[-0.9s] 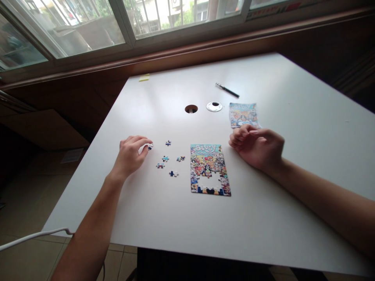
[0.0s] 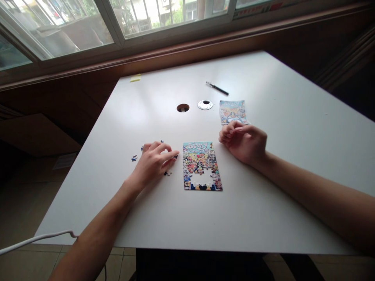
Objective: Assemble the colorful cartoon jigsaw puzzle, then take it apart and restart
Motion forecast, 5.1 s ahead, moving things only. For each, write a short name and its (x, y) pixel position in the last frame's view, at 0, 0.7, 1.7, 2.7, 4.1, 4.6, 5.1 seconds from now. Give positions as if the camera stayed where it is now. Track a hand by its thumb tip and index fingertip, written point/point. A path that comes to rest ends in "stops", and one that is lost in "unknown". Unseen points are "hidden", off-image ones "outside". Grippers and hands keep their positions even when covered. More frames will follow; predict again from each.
multicolored jigsaw piece: (175, 157) (176, 161) (189, 176) (218, 165) (211, 174) stops
left hand: (174, 158)/(179, 155) (175, 163)/(179, 160) (187, 177)/(182, 172) (166, 159)/(167, 155) (167, 161)/(170, 159) (167, 161)/(169, 159) (184, 189)/(191, 168)
right hand: (236, 128)/(236, 135) (220, 147)/(222, 148) (199, 177)/(198, 177) (219, 164)/(218, 164) (217, 173)/(210, 173) (214, 176)/(210, 173) (213, 181)/(207, 163)

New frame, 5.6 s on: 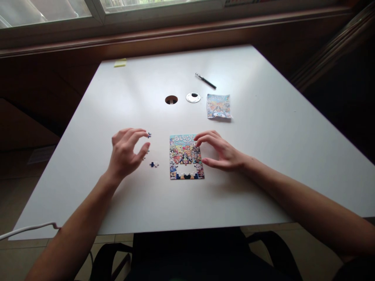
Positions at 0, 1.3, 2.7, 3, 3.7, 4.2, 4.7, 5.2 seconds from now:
dark blue jigsaw piece: hidden (119, 150) hidden hidden hidden hidden (131, 152) (131, 152)
navy patterned jigsaw piece: (149, 135) (149, 135) (147, 137) (152, 145) stops
left hand: (149, 146)/(150, 138) (117, 153)/(120, 152) (144, 144)/(151, 138) (144, 144)/(149, 137) (147, 145)/(151, 144) (148, 146)/(150, 146) (170, 161)/(170, 158) (178, 167)/(176, 164)
right hand: (202, 161)/(198, 149) (213, 146)/(204, 141) (211, 147)/(203, 140) (211, 147)/(203, 140) (211, 147)/(203, 139) (210, 147)/(203, 140) (205, 152)/(201, 144) (203, 154)/(200, 146)

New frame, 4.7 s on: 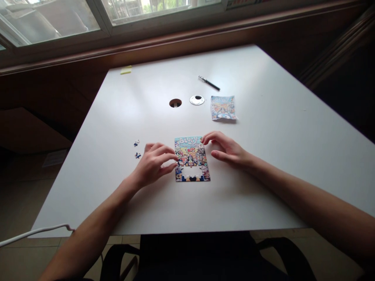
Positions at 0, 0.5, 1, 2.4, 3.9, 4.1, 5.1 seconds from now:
dark blue jigsaw piece: (138, 155) (138, 155) (138, 155) (141, 152) (187, 170) stops
left hand: (176, 163)/(176, 161) (183, 169)/(182, 166) (179, 164)/(179, 163) (139, 154)/(139, 150) (181, 168)/(181, 168) (176, 166)/(178, 167) (177, 172)/(184, 172)
right hand: (211, 154)/(206, 146) (208, 156)/(205, 148) (206, 159)/(204, 149) (209, 157)/(206, 149) (191, 169)/(191, 167) (191, 169)/(191, 167) (195, 158)/(193, 158)

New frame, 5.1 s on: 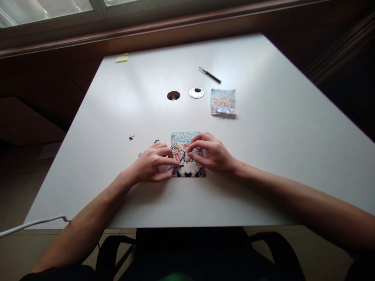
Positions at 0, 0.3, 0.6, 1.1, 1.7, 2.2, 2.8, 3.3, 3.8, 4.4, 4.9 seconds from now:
pink and blue jigsaw piece: (141, 155) (141, 155) (141, 155) (141, 155) (142, 156) (168, 160) (183, 170) (175, 166) stops
left hand: (172, 168)/(180, 168) (174, 169)/(180, 168) (147, 142)/(149, 144) (141, 144)/(145, 143) (141, 157)/(141, 155) (165, 161)/(169, 157) (185, 173)/(175, 168) (173, 162)/(169, 163) (173, 164)/(170, 166) (174, 168)/(177, 166) (175, 173)/(181, 161)
right hand: (191, 154)/(189, 154) (193, 151)/(191, 152) (196, 148)/(195, 149) (197, 148)/(196, 148) (197, 148)/(196, 149) (196, 155)/(194, 155) (187, 168)/(189, 167) (193, 163)/(194, 164) (192, 164)/(194, 164) (193, 163)/(193, 163) (196, 158)/(192, 160)

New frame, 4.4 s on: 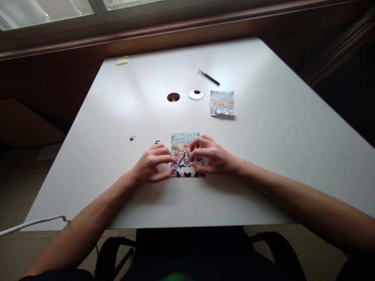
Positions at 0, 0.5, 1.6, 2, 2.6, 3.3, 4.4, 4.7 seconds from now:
navy patterned jigsaw piece: (157, 142) (157, 142) (157, 142) (157, 145) (179, 156) (188, 160) (192, 163) (192, 164)
left hand: (174, 169)/(177, 166) (175, 173)/(182, 162) (155, 147)/(158, 141) (156, 147)/(158, 141) (175, 161)/(181, 156) (182, 167)/(183, 157) (172, 158)/(173, 157) (171, 157)/(172, 157)
right hand: (194, 163)/(193, 163) (196, 158)/(193, 160) (200, 151)/(196, 152) (200, 151)/(196, 153) (194, 159)/(193, 157) (193, 163)/(192, 160) (200, 166)/(198, 162) (200, 166)/(198, 165)

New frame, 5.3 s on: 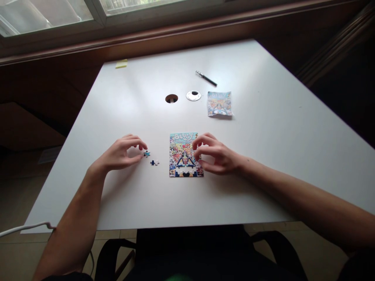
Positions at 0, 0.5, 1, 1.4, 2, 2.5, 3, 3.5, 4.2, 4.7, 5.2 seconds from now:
blue and white jigsaw piece: (131, 139) (131, 139) (131, 139) (131, 139) (131, 139) (150, 145) (182, 162) (184, 166) (182, 169) stops
navy and cream jigsaw piece: (155, 163) (155, 163) (156, 162) (170, 166) (152, 147) stops
left hand: (141, 155)/(146, 152) (145, 159)/(150, 154) (154, 163)/(157, 162) (169, 167)/(171, 167) (137, 139)/(136, 137) (151, 145)/(151, 143) (178, 165)/(180, 163) (172, 154)/(175, 153) (171, 160)/(176, 161) (171, 174)/(180, 175) (144, 153)/(146, 150)
right hand: (202, 162)/(200, 163) (201, 161)/(199, 162) (201, 161)/(199, 162) (199, 162)/(198, 162) (198, 161)/(197, 161) (196, 160)/(196, 160) (187, 167)/(186, 165) (186, 167)/(187, 167) (186, 169)/(185, 167) (188, 161)/(186, 163) (193, 154)/(191, 156)

